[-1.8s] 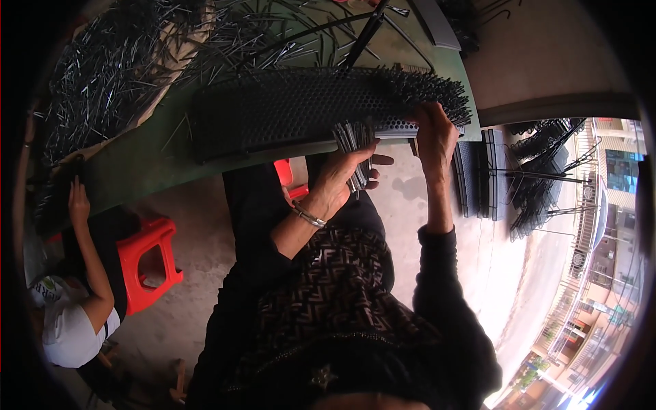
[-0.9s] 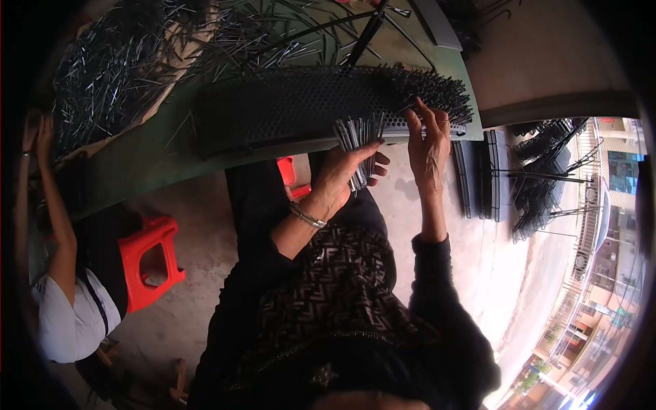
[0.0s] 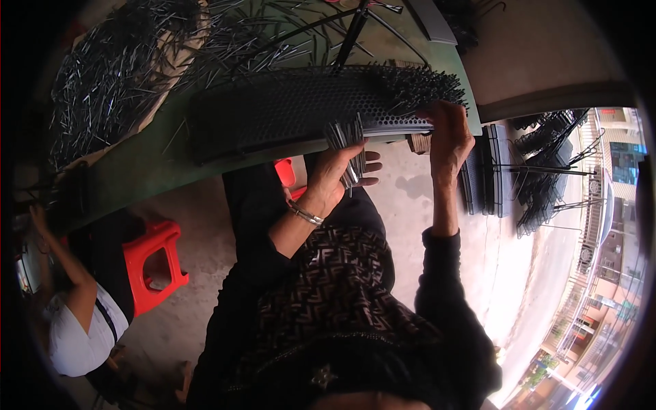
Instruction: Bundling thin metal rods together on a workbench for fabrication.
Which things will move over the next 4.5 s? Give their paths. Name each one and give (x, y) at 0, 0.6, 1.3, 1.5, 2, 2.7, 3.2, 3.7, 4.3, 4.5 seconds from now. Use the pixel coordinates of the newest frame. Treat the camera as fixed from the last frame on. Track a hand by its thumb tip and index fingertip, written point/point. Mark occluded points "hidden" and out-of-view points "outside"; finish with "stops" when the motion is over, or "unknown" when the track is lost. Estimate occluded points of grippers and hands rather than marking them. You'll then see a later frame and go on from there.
left hand: (365, 140)/(369, 143) (367, 146)/(368, 149) (373, 148)/(373, 152) (379, 154)/(378, 154) (364, 143)/(368, 147) (376, 146)/(378, 145) (367, 143)/(374, 147) (361, 135)/(368, 140) (356, 131)/(364, 134) (356, 130)/(365, 133)
right hand: (438, 109)/(434, 106) (426, 114)/(424, 111) (406, 112)/(408, 100) (401, 126)/(397, 127) (435, 108)/(433, 107) (380, 133)/(379, 131) (377, 128)/(376, 131) (378, 118)/(375, 121) (402, 59)/(401, 57) (399, 58)/(399, 57)

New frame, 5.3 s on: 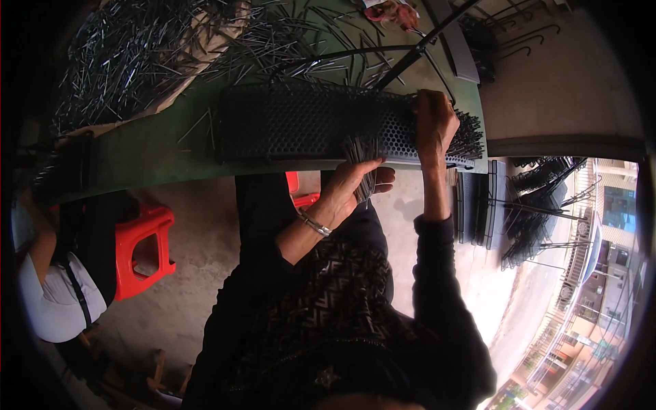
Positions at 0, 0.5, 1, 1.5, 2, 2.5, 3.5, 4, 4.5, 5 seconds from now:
right hand: (425, 94)/(426, 93) (421, 89)/(421, 90) (410, 91)/(407, 93) (411, 89)/(412, 92) (411, 108)/(415, 103) (442, 93)/(440, 94) (401, 138)/(393, 137) (424, 133)/(416, 130) (441, 113)/(438, 110) (431, 113)/(429, 109)

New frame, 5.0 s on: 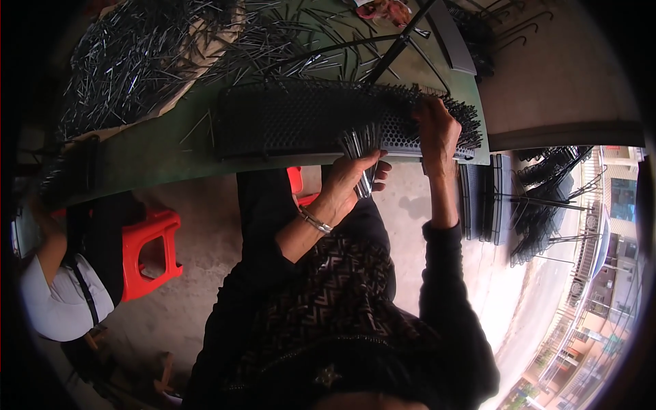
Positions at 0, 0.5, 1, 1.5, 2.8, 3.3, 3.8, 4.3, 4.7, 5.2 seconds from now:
left hand: (377, 151)/(385, 155) (379, 149)/(386, 154) (384, 161)/(389, 163) (373, 150)/(380, 153) (374, 155)/(381, 160) (385, 158)/(391, 165) (388, 161)/(394, 163) (369, 145)/(378, 156) stops
right hand: (423, 103)/(422, 100) (406, 111)/(408, 108) (400, 142)/(396, 144) (442, 115)/(440, 115) (443, 118)/(444, 118) (414, 122)/(416, 116) (397, 140)/(392, 144) (425, 96)/(420, 95) (413, 83)/(411, 80) (404, 76)/(402, 74)

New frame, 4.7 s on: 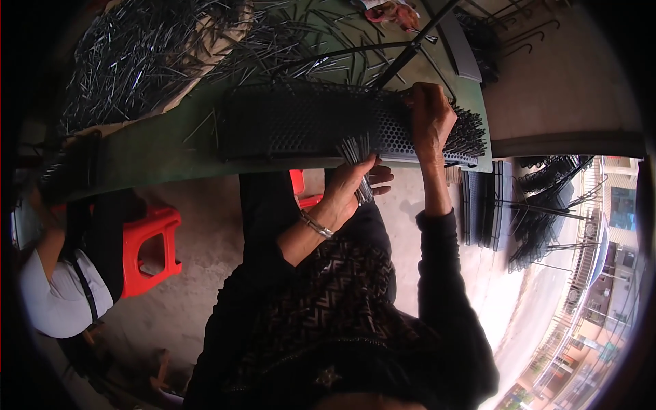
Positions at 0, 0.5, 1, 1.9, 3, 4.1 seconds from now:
right hand: (420, 89)/(418, 87) (412, 82)/(410, 80) (403, 85)/(403, 80) (384, 135)/(381, 138) (431, 100)/(430, 97) (401, 115)/(403, 113)

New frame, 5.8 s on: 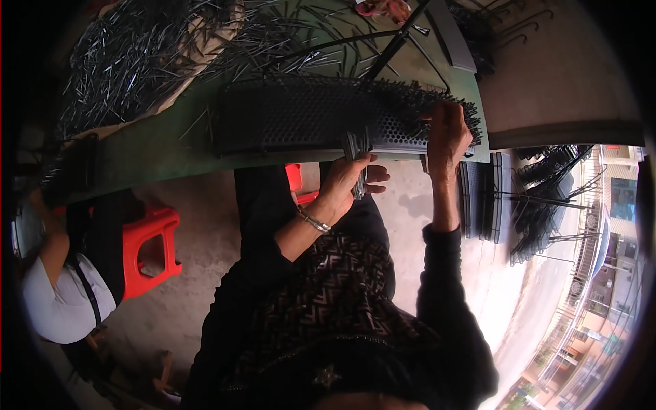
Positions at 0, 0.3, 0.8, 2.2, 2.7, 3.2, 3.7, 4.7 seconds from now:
bundle of thin metal rods: (357, 162) (356, 162) (356, 163) (353, 162) (355, 160) (363, 161) (366, 164) (374, 170)
left hand: (369, 152)/(376, 159) (370, 153)/(377, 158) (369, 153)/(376, 160) (373, 149)/(378, 160) (369, 151)/(376, 157) (377, 153)/(385, 160) (381, 156)/(387, 163) (392, 170)/(396, 178)
right hand: (441, 106)/(439, 104) (434, 107)/(433, 106) (426, 103)/(425, 102) (439, 131)/(436, 130) (439, 120)/(438, 119) (425, 114)/(424, 108) (429, 111)/(429, 111) (407, 156)/(401, 158)

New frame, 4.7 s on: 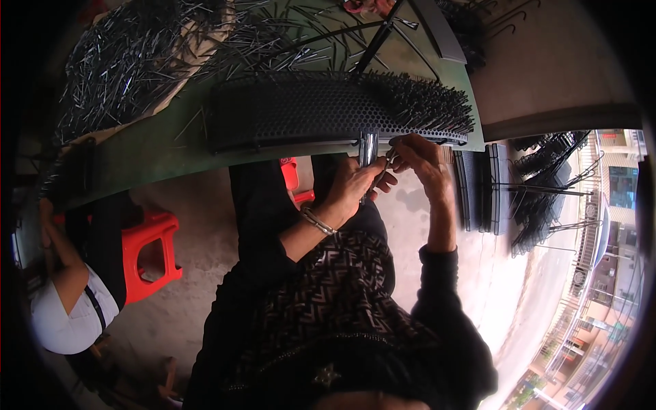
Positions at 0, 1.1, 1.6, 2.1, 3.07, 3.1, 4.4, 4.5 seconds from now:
bundle of thin metal rods: (368, 161) (350, 154) (249, 146) (277, 146) (368, 150) (369, 149) (363, 145) (363, 145)
black perforated metal rack: (336, 110) (336, 110) (343, 109) (358, 108) (374, 109) stops
left hand: (385, 159)/(390, 167) (361, 145)/(369, 151) (257, 134)/(268, 137) (288, 133)/(298, 138) (386, 153)/(391, 151) (386, 152)/(391, 151) (373, 133)/(382, 144) (374, 132)/(384, 144)
right hand: (400, 144)/(394, 147) (419, 117)/(416, 118) (390, 130)/(378, 137) (410, 126)/(401, 134) (396, 128)/(393, 131) (397, 128)/(393, 131) (428, 72)/(428, 72) (427, 72)/(428, 73)

